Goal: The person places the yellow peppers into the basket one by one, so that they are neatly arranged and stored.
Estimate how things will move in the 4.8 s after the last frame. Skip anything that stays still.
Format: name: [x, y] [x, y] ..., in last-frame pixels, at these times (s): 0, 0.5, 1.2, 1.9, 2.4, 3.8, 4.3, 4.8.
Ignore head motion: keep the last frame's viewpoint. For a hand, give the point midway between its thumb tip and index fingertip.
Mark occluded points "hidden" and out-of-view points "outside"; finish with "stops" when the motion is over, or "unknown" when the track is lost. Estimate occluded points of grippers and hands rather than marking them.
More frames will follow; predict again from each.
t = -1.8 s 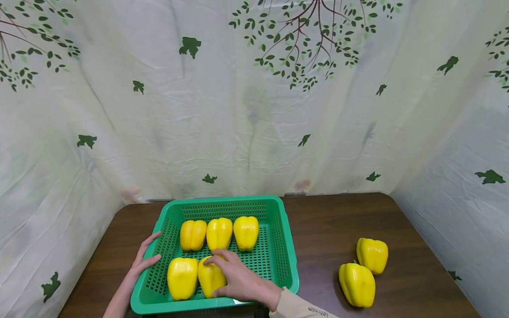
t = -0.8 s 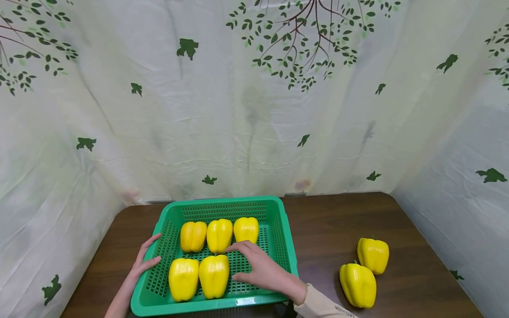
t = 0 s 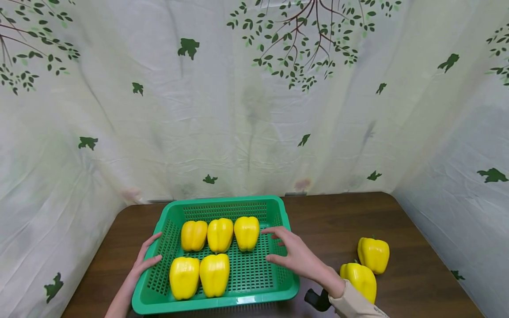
yellow bell pepper: [359, 282] [359, 282] [359, 282] [359, 282] [353, 281] [323, 258] stops
right hand: [255, 244] [281, 236] [310, 237] [328, 254] [326, 253] [308, 242] [315, 246] [307, 250]

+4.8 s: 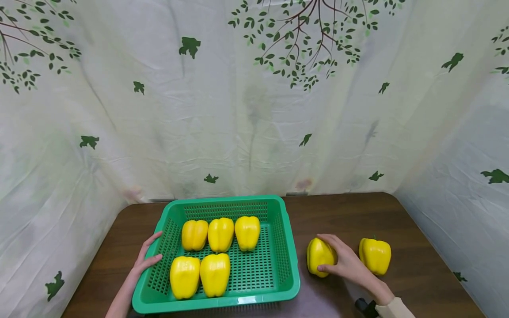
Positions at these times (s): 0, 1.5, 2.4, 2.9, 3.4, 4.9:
yellow bell pepper: [321, 257] [315, 250] [301, 232] [276, 242] [260, 253] [244, 269]
right hand: [308, 250] [304, 247] [290, 229] [266, 238] [248, 250] [231, 266]

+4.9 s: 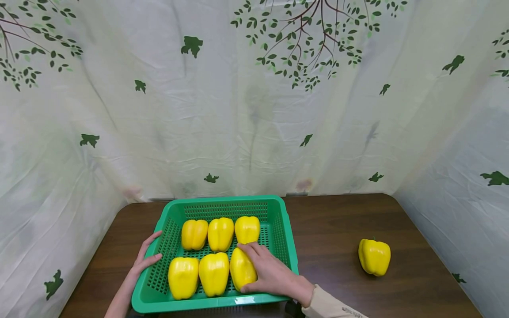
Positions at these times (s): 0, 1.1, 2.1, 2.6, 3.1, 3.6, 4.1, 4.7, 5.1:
right hand: [231, 266] [235, 260] [271, 239] [291, 236] [307, 233] [326, 234] [341, 238] [353, 246] [354, 251]

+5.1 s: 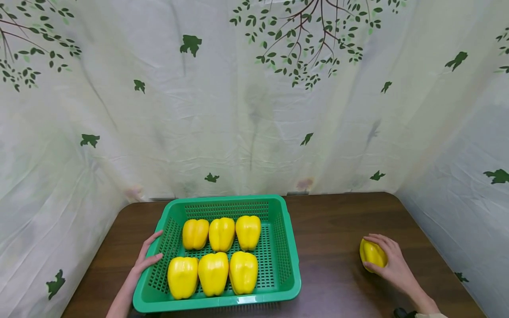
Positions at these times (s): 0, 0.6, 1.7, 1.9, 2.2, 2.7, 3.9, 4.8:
yellow bell pepper: [374, 254] [367, 250] [328, 235] [319, 233] [307, 231] [288, 231] [270, 247] hidden
right hand: [356, 251] [350, 247] [314, 232] [306, 231] [295, 230] [274, 230] [254, 246] unknown

